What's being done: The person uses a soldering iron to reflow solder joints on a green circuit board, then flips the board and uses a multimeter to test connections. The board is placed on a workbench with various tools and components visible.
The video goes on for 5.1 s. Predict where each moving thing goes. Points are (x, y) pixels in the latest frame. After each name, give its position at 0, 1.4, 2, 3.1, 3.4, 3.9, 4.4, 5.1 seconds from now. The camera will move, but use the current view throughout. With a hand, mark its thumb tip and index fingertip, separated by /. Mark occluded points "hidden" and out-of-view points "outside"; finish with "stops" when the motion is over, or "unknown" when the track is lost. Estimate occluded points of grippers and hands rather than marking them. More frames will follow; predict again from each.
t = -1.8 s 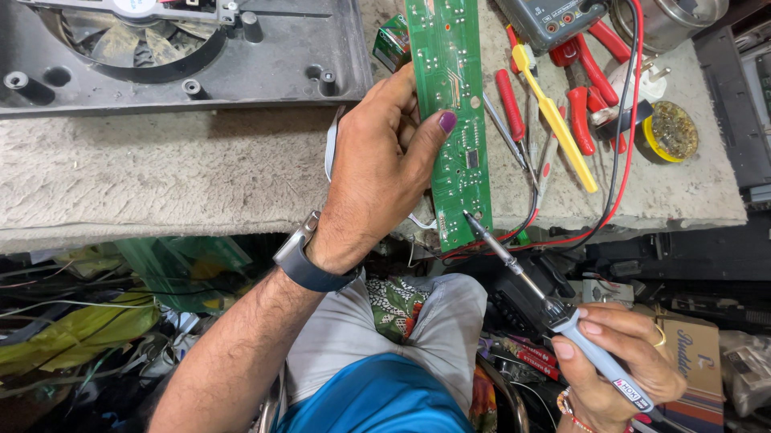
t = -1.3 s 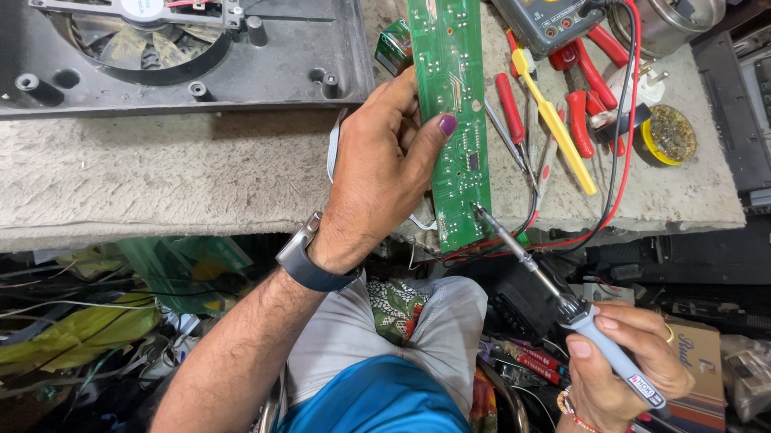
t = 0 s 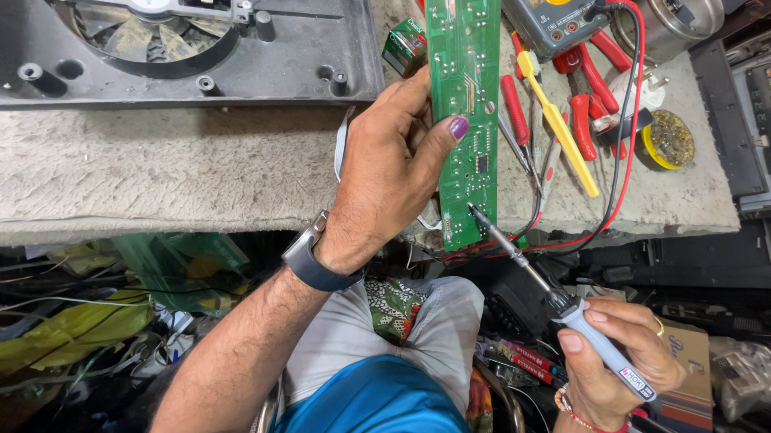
green circuit board: (464, 79) (458, 71) (456, 83) (442, 86) (442, 87) (447, 87) stops
soldering iron with grey-blue handle: (563, 304) (696, 255) (595, 327) (545, 325) (542, 324) (536, 332) (545, 334) (571, 331)
left hand: (460, 125)/(453, 60) (461, 119)/(459, 71) (452, 128)/(447, 68) (446, 125)/(430, 74) (447, 126)/(432, 76) (450, 126)/(439, 72) (450, 127)/(444, 80) (449, 127)/(444, 80)
right hand: (565, 328)/(597, 315) (671, 276)/(706, 282) (613, 355)/(636, 345) (539, 350)/(567, 342) (532, 350)/(563, 344) (526, 364)/(550, 358) (545, 365)/(575, 362) (582, 358)/(605, 345)

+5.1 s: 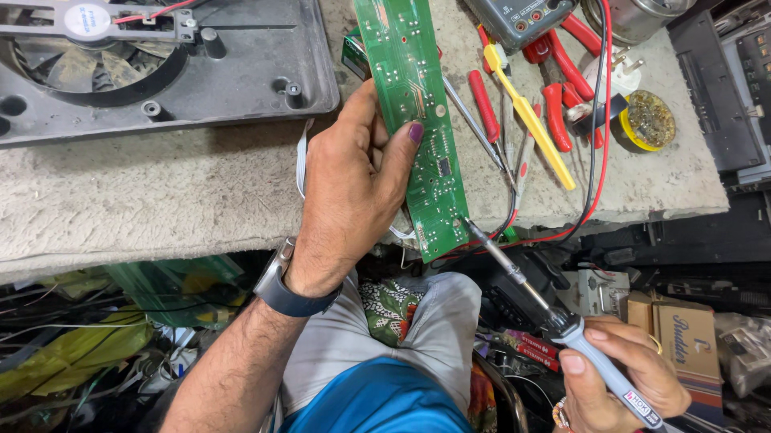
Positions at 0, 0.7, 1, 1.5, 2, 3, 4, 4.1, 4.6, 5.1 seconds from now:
soldering iron with grey-blue handle: (560, 322) (551, 316) (551, 316) (554, 317) (554, 313) (559, 311) (550, 309) (550, 307) (542, 333) (536, 339)
right hand: (572, 349)/(594, 334) (564, 339)/(583, 325) (562, 335)/(583, 323) (571, 339)/(591, 329) (562, 337)/(587, 327) (570, 337)/(595, 327) (559, 331)/(583, 318) (559, 333)/(583, 319) (553, 357)/(577, 342) (544, 361)/(572, 345)

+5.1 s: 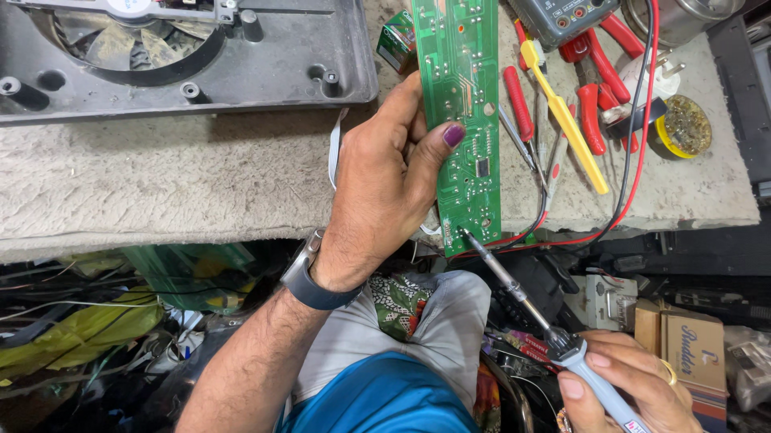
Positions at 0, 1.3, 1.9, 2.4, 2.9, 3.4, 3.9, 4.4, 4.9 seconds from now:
soldering iron with grey-blue handle: (561, 344) (537, 356) (530, 356) (531, 361) (535, 361) (542, 369) (552, 369) (540, 350) (531, 340)
left hand: (455, 130)/(443, 67) (453, 123)/(431, 95) (452, 121)/(429, 102) (452, 123)/(429, 104) (454, 125)/(433, 98) (455, 122)/(435, 94) (454, 120)/(445, 82) stops
right hand: (569, 367)/(599, 353) (549, 374)/(578, 365) (537, 375)/(565, 365) (537, 380)/(565, 368) (541, 380)/(569, 368) (548, 393)/(578, 379) (565, 391)/(586, 381) (542, 373)/(577, 362) (533, 364)/(564, 348)

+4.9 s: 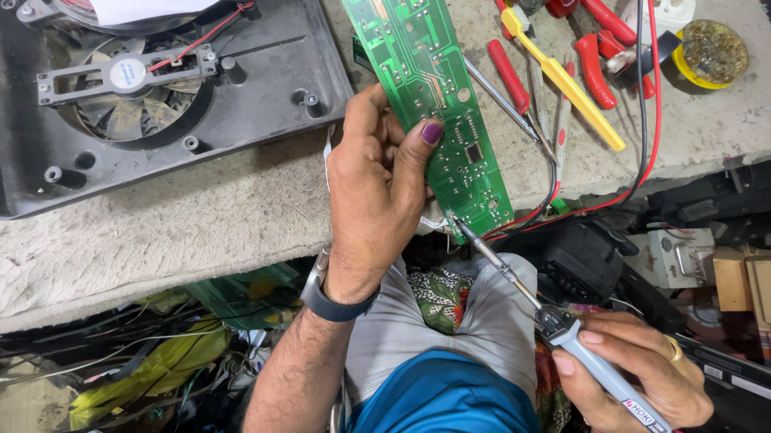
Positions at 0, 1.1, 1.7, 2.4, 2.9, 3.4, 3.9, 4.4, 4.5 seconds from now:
soldering iron with grey-blue handle: (554, 324) (556, 324) (571, 341) (558, 335) (548, 329) (546, 327) (548, 325) (551, 321) (558, 316)
left hand: (434, 125)/(410, 84) (431, 125)/(404, 84) (430, 123)/(406, 86) (412, 125)/(403, 89) (415, 121)/(400, 89) stops
right hand: (559, 348)/(590, 327) (559, 347)/(591, 328) (576, 361)/(608, 348) (561, 354)/(593, 341) (551, 353)/(584, 338) (549, 354)/(579, 337) (554, 350)/(584, 331) (552, 344)/(583, 325) (558, 344)/(592, 325)

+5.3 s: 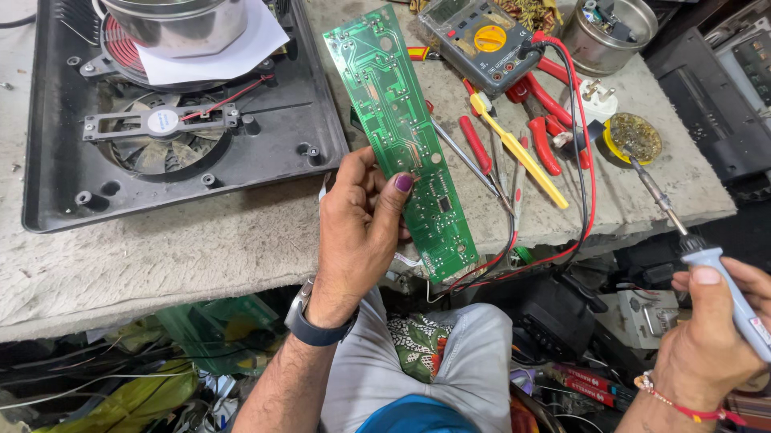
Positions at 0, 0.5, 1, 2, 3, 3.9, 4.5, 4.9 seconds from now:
soldering iron with grey-blue handle: (695, 248) (692, 204) (720, 225) (534, 312) (539, 311) (538, 319) (537, 311) (534, 311)
right hand: (704, 280)/(722, 274) (701, 226)/(731, 217) (729, 253)/(739, 237) (540, 334)/(565, 315) (545, 334)/(571, 315) (544, 343)/(569, 323) (541, 342)/(565, 316) (539, 340)/(564, 314)

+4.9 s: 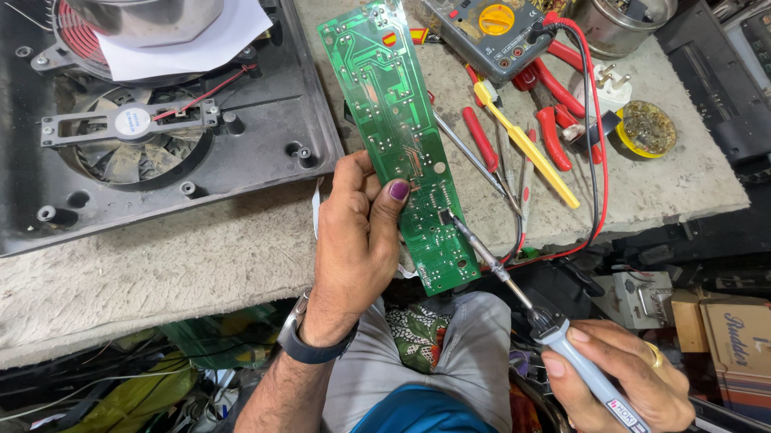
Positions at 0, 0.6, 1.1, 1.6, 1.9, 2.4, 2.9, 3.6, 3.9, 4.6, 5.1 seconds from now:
green circuit board: (406, 153) (406, 153) (407, 155) (407, 155) (406, 155) (399, 151) (399, 152) (390, 151) (389, 149) (381, 157) (380, 157)
soldering iron with grey-blue handle: (543, 321) (541, 318) (544, 327) (541, 322) (542, 328) (539, 322) (559, 338) (568, 345) (554, 340) (523, 321) (523, 326)
left hand: (402, 183)/(390, 155) (401, 183)/(389, 157) (401, 183)/(390, 160) (402, 183)/(391, 161) (399, 182)/(388, 160) (396, 178)/(383, 155) (396, 177)/(385, 156) (386, 181)/(378, 155) (395, 181)/(374, 171) (392, 183)/(369, 180) (392, 185)/(368, 182)
right hand: (548, 352)/(576, 325) (546, 348)/(573, 325) (548, 357)/(574, 330) (545, 347)/(572, 329) (548, 355)/(574, 331) (537, 346)/(562, 334) (563, 362)/(595, 344) (569, 369)/(603, 355) (564, 366)/(590, 350) (532, 348)/(556, 334) (532, 352)/(557, 338)

